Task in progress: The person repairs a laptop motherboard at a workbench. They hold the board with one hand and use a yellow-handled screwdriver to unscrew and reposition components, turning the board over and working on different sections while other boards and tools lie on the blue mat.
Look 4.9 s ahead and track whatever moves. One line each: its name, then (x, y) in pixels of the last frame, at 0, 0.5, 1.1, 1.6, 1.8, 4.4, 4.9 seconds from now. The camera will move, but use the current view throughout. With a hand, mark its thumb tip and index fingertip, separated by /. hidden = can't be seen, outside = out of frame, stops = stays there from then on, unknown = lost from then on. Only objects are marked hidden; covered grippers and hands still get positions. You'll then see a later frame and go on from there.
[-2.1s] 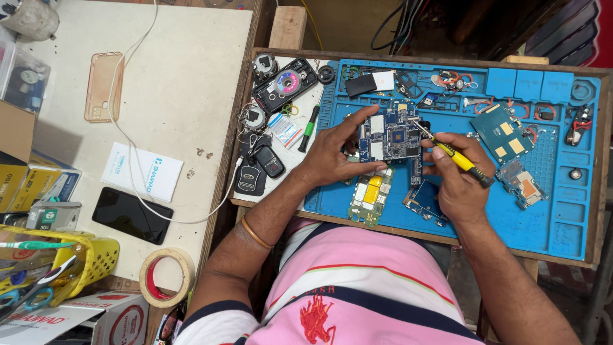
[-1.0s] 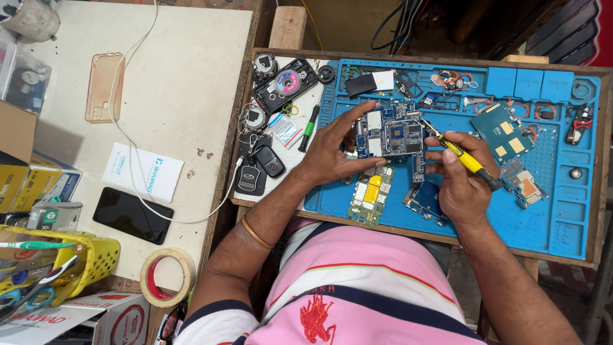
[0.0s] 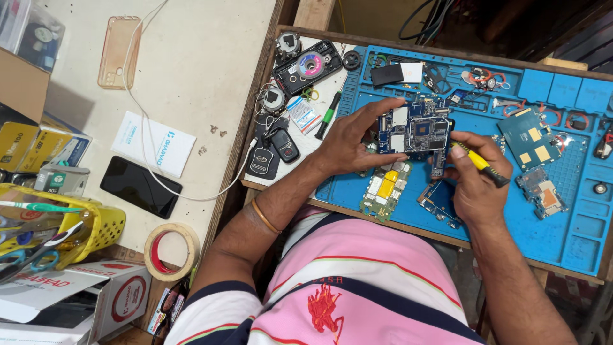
blue motherboard: (415, 129) (415, 130) (424, 125) (424, 123) (427, 131) (429, 133) (450, 123)
yellow-handled screwdriver: (476, 160) (464, 160) (476, 159) (481, 157) (482, 165) (485, 166) (510, 160)
white charging cable: (143, 119) (143, 119) (143, 119) (143, 119) (143, 119) hidden outside
right hand: (455, 149)/(453, 137) (442, 151)/(439, 140) (453, 148)/(449, 137) (465, 144)/(466, 129) (451, 152)/(464, 142) (459, 150)/(467, 142) (484, 142)/(496, 135)

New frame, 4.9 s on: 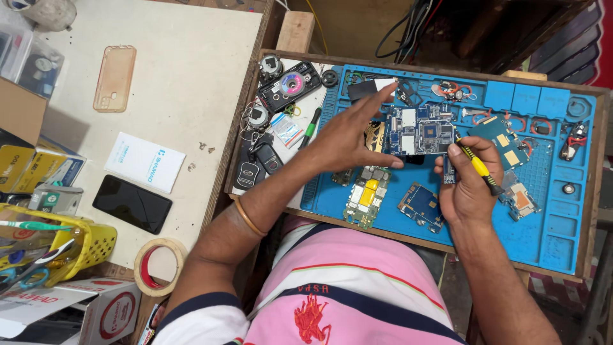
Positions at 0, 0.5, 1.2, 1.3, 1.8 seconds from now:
blue motherboard: (421, 132) (413, 133) (401, 133) (402, 136) (404, 137)
yellow-handled screwdriver: (478, 165) (471, 165) (464, 168) (451, 175) (461, 169)
left hand: (398, 166)/(393, 81) (395, 170)/(387, 103) (389, 168)/(379, 108) (391, 170)/(381, 111) (391, 173)/(384, 112)
right hand: (453, 148)/(464, 141) (446, 150)/(455, 143) (447, 152)/(450, 145) (430, 161)/(434, 153) (439, 155)/(449, 142)

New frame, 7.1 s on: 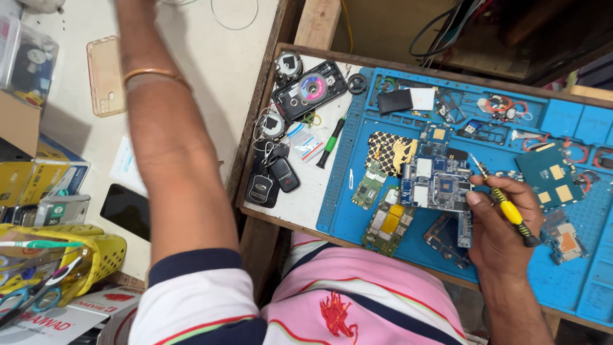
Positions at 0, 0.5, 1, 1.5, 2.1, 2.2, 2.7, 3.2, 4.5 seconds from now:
blue motherboard: (438, 183) (434, 184) (444, 181) (452, 186) (446, 188) (445, 189) (445, 194) (444, 186) (458, 202)
yellow-handled screwdriver: (509, 209) (505, 211) (508, 224) (515, 228) (522, 251) (515, 246) (516, 239) (519, 238) (472, 246)
right hand: (474, 197)/(492, 184) (470, 199)/(490, 182) (470, 207)/(497, 194) (476, 209)/(512, 196) (511, 226)/(500, 212) (501, 223)/(505, 206) (490, 214)/(496, 203) (499, 210)/(504, 201) (449, 227)/(455, 214)

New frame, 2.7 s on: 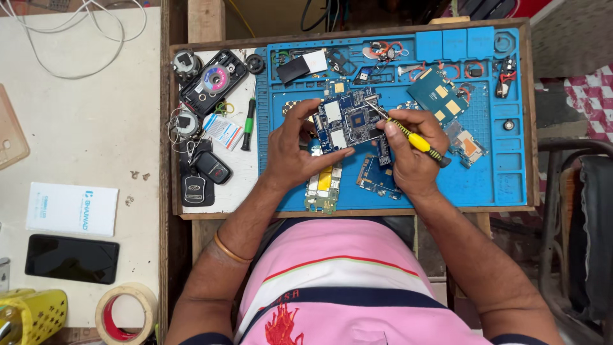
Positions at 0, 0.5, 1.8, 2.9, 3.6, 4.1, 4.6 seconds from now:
blue motherboard: (351, 122) (348, 116) (361, 124) (351, 109) (347, 114) stops
yellow-handled screwdriver: (417, 140) (420, 139) (385, 157) (397, 138) (389, 142) stops
left hand: (351, 156)/(317, 99) (348, 149)/(313, 97) (351, 158)/(335, 104) (339, 141)/(315, 85) (317, 117)/(318, 94) (317, 117)/(320, 100) (317, 118)/(319, 101)
right hand: (391, 126)/(393, 116) (397, 120)/(399, 113) (362, 149)/(362, 134) (371, 127)/(367, 135) (364, 134)/(360, 133) stops

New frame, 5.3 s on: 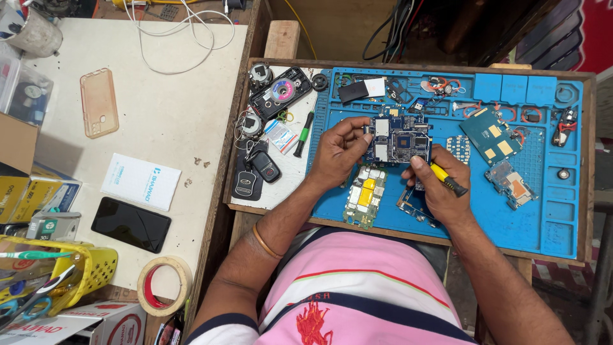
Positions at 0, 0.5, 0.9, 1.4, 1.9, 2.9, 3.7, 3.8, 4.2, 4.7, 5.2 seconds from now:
blue motherboard: (398, 140) (399, 138) (398, 138) (409, 132) stops
yellow-handled screwdriver: (439, 172) (439, 171) (438, 170) (453, 165) (453, 164) (456, 158) (464, 163) (466, 163) (465, 162) (471, 164) (473, 161)
left hand: (368, 140)/(373, 122) (368, 138)/(373, 122) (369, 138)/(372, 120) (392, 169)/(377, 110) (391, 169)/(376, 117) (390, 166)/(368, 117) (390, 170)/(373, 120) stops
right hand: (415, 160)/(408, 159) (415, 159)/(409, 160) (416, 159)/(409, 160) (433, 149)/(420, 152) (436, 147)/(421, 150) (442, 144)/(428, 138) (445, 148)/(447, 139) (447, 146)/(448, 137) (447, 147)/(447, 139) (451, 146)/(453, 139) (456, 144)/(457, 135)

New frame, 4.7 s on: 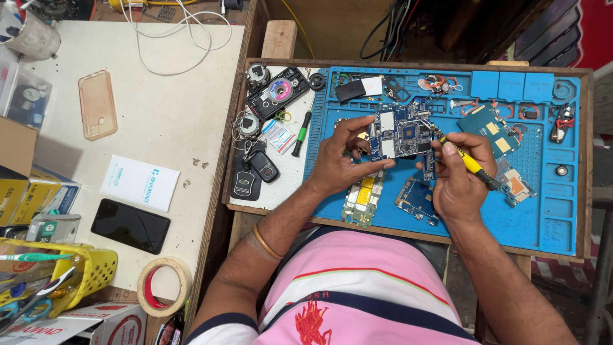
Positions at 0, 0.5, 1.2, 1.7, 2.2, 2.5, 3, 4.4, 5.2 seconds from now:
yellow-handled screwdriver: (469, 162) (471, 159) (470, 160) (469, 161) (462, 161) (432, 171) (438, 172) (430, 173) (438, 168)
right hand: (449, 145)/(451, 137) (454, 142)/(455, 134) (451, 143)/(454, 134) (450, 144)/(454, 134) (441, 146)/(441, 137) (411, 166)/(410, 149) (410, 168)/(412, 157) (408, 171)/(407, 160) (416, 165)/(414, 153)

